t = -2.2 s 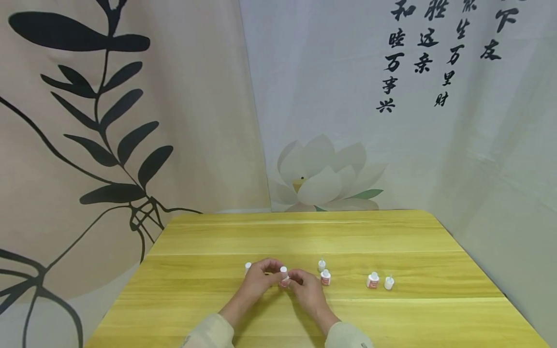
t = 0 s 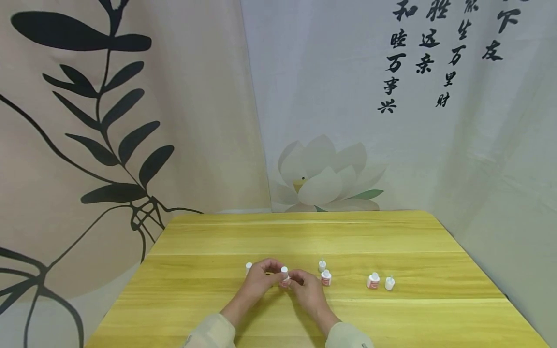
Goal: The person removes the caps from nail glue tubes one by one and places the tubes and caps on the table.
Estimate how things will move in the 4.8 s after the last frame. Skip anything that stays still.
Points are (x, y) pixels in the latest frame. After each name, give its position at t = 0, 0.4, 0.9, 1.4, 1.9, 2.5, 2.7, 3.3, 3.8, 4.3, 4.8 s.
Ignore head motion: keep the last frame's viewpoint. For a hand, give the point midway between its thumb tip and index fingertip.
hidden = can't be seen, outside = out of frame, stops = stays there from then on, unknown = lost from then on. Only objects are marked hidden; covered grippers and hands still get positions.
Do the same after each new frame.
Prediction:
white glue cap with brush: (285, 272) (285, 272) (284, 272) (284, 272) (284, 269) (283, 265) (282, 264) (281, 264) (279, 264) (277, 261) (278, 258)
left hand: (281, 271) (281, 270) (282, 271) (281, 270) (281, 268) (279, 264) (278, 263) (278, 263) (276, 264) (274, 261) (274, 257)

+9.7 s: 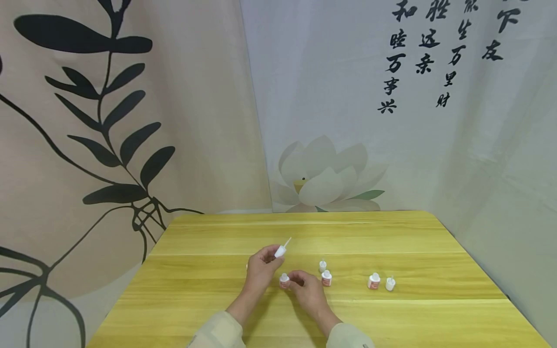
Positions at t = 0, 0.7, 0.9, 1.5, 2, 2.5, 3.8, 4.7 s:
white glue cap with brush: (280, 251) (280, 251) (280, 251) (280, 250) (279, 249) (278, 246) (253, 231) (234, 237)
left hand: (278, 252) (277, 252) (277, 251) (277, 251) (277, 249) (276, 246) (252, 232) (233, 238)

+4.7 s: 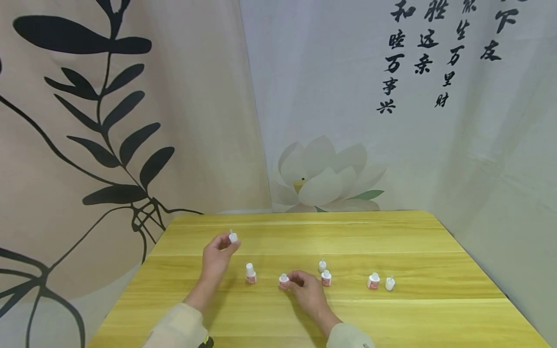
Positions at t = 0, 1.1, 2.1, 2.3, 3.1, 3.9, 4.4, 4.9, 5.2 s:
white glue cap with brush: (233, 238) (233, 253) (232, 262) (233, 263) (237, 269) stops
left hand: (232, 239) (230, 255) (229, 264) (230, 266) (234, 272) (233, 271) (231, 268) (227, 265) (223, 260)

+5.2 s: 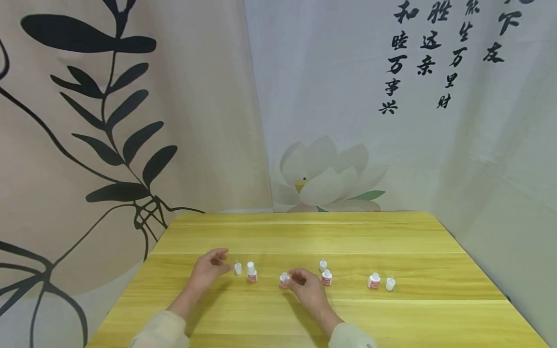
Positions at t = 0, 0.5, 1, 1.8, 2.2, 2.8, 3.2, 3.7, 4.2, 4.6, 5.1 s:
left hand: (225, 258) (223, 256) (230, 255) (237, 269) (240, 273) (243, 275) (246, 275) stops
right hand: (281, 278) (281, 273) (279, 264) (270, 256) (269, 253) (256, 252) (249, 253) (247, 254) (246, 258) (246, 260) (246, 263)

